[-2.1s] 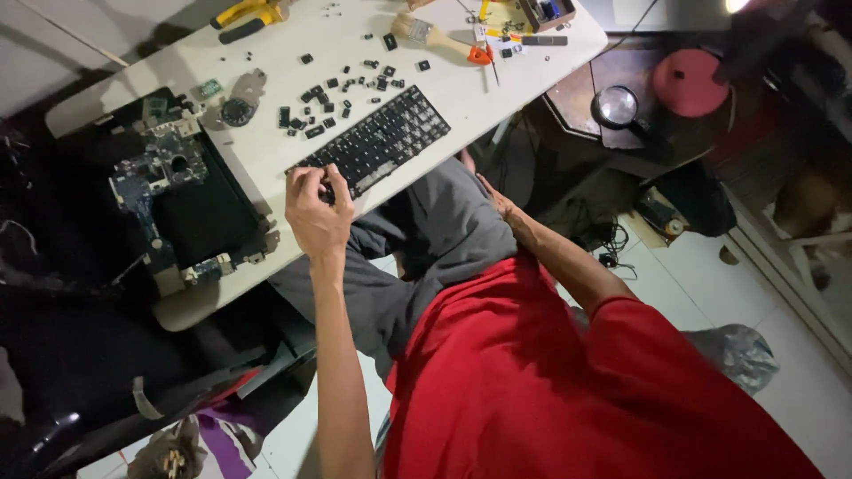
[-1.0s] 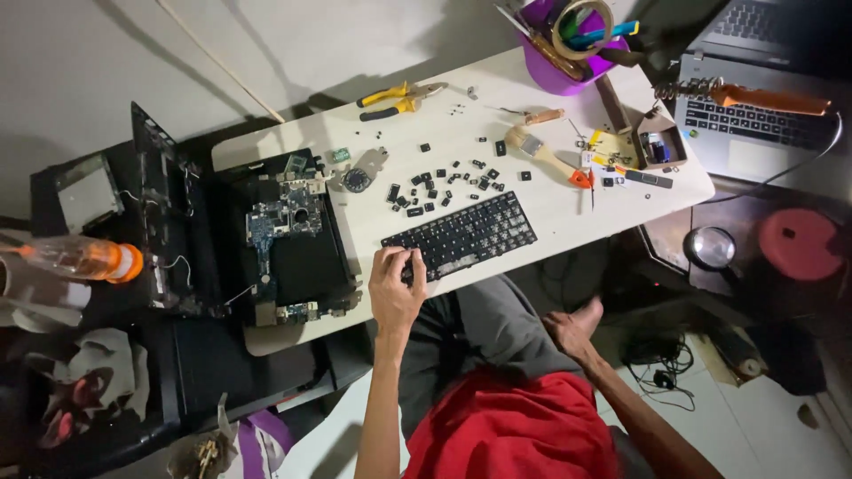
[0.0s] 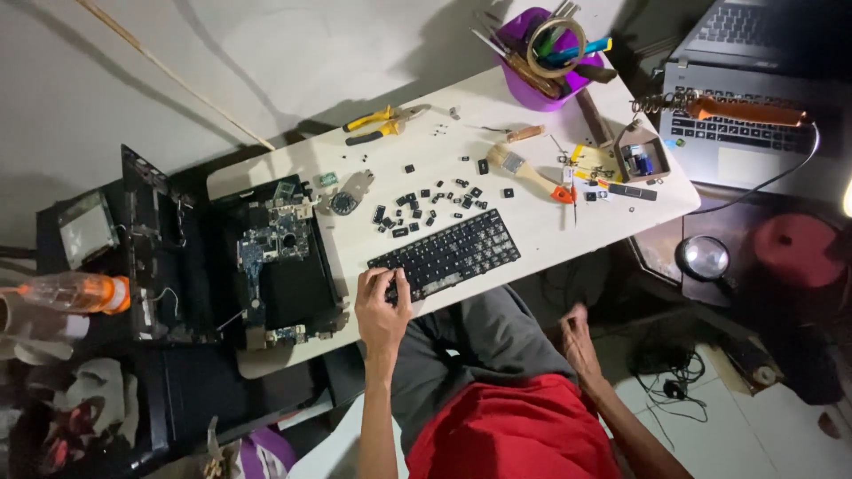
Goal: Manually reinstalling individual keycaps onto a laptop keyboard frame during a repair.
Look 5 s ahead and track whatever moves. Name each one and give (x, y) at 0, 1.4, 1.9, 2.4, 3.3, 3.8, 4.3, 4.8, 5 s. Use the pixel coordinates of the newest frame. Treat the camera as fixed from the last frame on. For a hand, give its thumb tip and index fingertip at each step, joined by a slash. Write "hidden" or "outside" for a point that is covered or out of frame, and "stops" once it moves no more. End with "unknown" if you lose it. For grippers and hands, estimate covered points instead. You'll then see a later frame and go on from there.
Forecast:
wide black keycap: (482, 166) (482, 166) (482, 166) (482, 166) (482, 166) (494, 165) (481, 175) (507, 208) (513, 208)
left hand: (396, 272)/(396, 281) (381, 276)/(385, 269) (362, 289)/(357, 266) (348, 296)/(328, 275) (364, 282)/(360, 258) (367, 278)/(364, 256) (369, 277)/(365, 255) (373, 275)/(373, 255) (378, 274)/(377, 254)
right hand: (565, 339)/(562, 321) (554, 348)/(560, 351) (598, 310)/(568, 333) (554, 328)/(584, 301) (499, 196)/(495, 190) (495, 171)/(490, 164) (486, 175)/(483, 167) (510, 210)/(508, 199) (515, 213)/(512, 203)

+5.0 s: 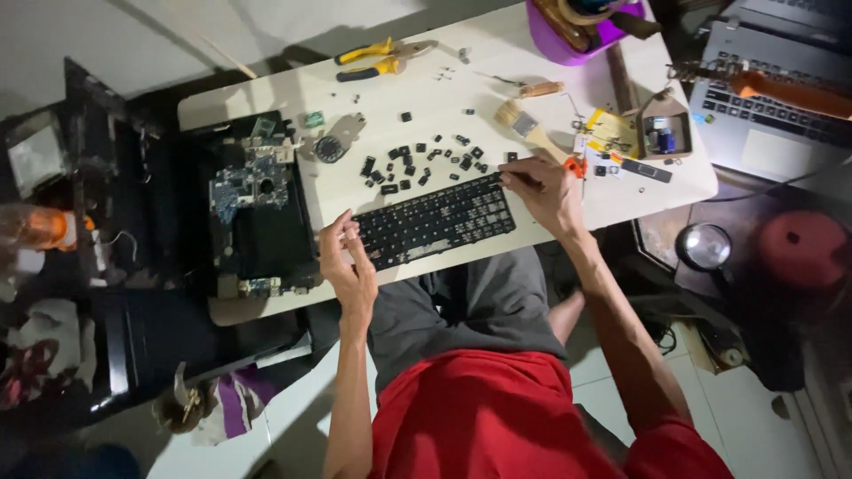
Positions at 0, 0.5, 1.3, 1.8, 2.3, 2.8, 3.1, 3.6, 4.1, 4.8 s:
pink desk lamp: (803, 249) (803, 249) (803, 249) (803, 249) (803, 249) (803, 249) (803, 249) (803, 249) outside outside
left hand: (346, 234)/(347, 211) (356, 232)/(357, 215) (375, 238)/(372, 222) (375, 238)/(377, 225) (352, 220)/(360, 213) (354, 216)/(360, 206) (349, 215)/(354, 207) (360, 221)/(360, 213) stops
right hand: (504, 180)/(503, 168) (509, 188)/(510, 175) (514, 190)/(521, 189) (510, 191)/(517, 185) (507, 186)/(509, 177) (507, 186)/(509, 179) (507, 186)/(510, 178) (802, 249)/(819, 251) outside outside

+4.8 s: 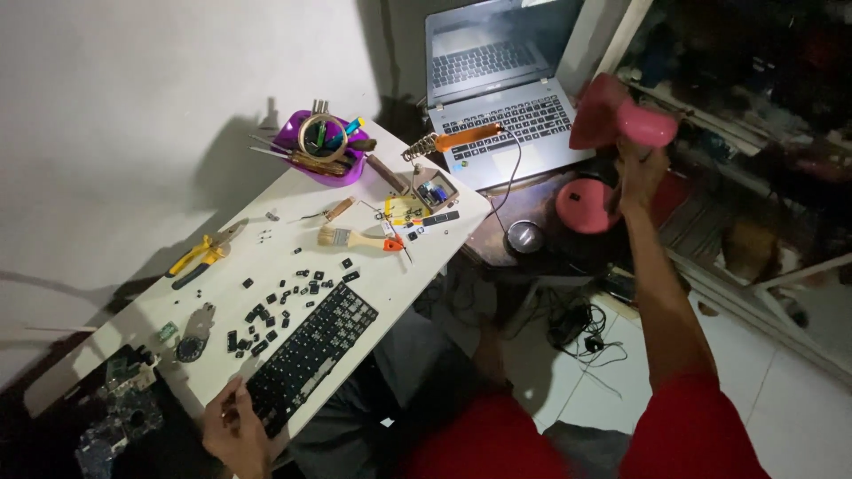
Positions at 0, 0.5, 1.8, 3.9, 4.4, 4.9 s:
pink desk lamp: (620, 128) (617, 122) (499, 229) stops
left hand: (239, 387)/(237, 381) (237, 389)/(234, 382) (230, 395)/(230, 384) (257, 356)/(252, 350) (263, 353)/(258, 348) (245, 362)/(237, 355)
right hand: (621, 136)/(630, 135) (620, 131)/(633, 121) (367, 278)/(358, 273) unknown

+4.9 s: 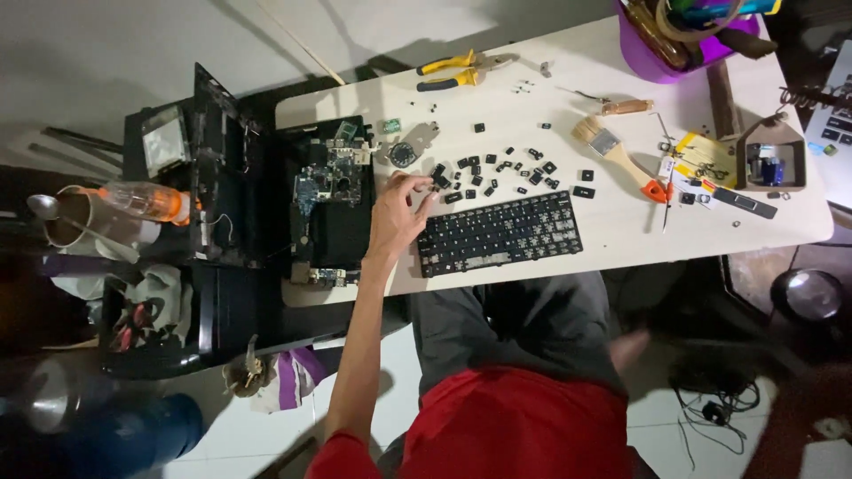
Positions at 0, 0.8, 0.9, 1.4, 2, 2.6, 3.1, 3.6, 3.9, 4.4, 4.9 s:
small black keycap: (435, 188) (502, 205) (511, 207) (557, 219) (566, 219) (558, 216) (555, 214) (558, 216) stops
left hand: (434, 196)/(430, 184) (500, 212)/(506, 208) (523, 221)/(528, 217) (546, 226)/(555, 223) (519, 223)/(527, 206) (548, 236)/(547, 229) (543, 229)/(549, 227) (548, 221)/(557, 216) (549, 228)/(560, 220) (520, 250)/(509, 211) (539, 261)/(528, 219)
right hand: (821, 345)/(833, 359) (587, 221)/(581, 212) (569, 220)/(567, 214) (559, 222)/(561, 211) (568, 222)/(565, 214) (566, 221)/(562, 211) (567, 220)/(562, 212) (568, 222)/(561, 212) (568, 224)/(561, 216) (561, 223)/(555, 216) (562, 227)/(557, 222)

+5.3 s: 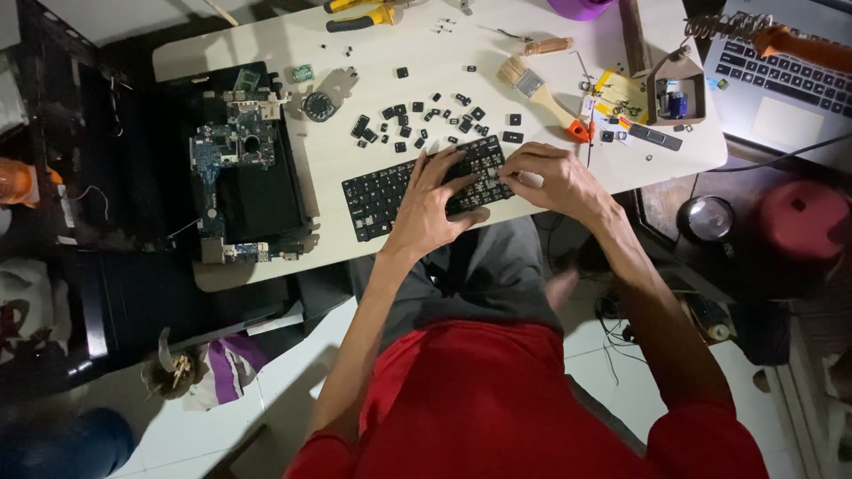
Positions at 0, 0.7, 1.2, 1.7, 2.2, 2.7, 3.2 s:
small black keycap: (498, 176) (495, 175) (494, 173) (494, 172) (493, 171) (492, 166) (490, 160)
left hand: (491, 217)/(479, 177) (483, 184)/(487, 173) (485, 185)/(490, 176) (490, 184)/(490, 177) (490, 181)/(490, 176) (486, 178)/(488, 172) (486, 173)/(488, 166)
right hand: (505, 180)/(500, 176) (505, 182)/(503, 180) (504, 184)/(503, 181) (503, 179)/(499, 172) (503, 177)/(499, 173) (504, 170)/(498, 166) (501, 162)/(496, 157)

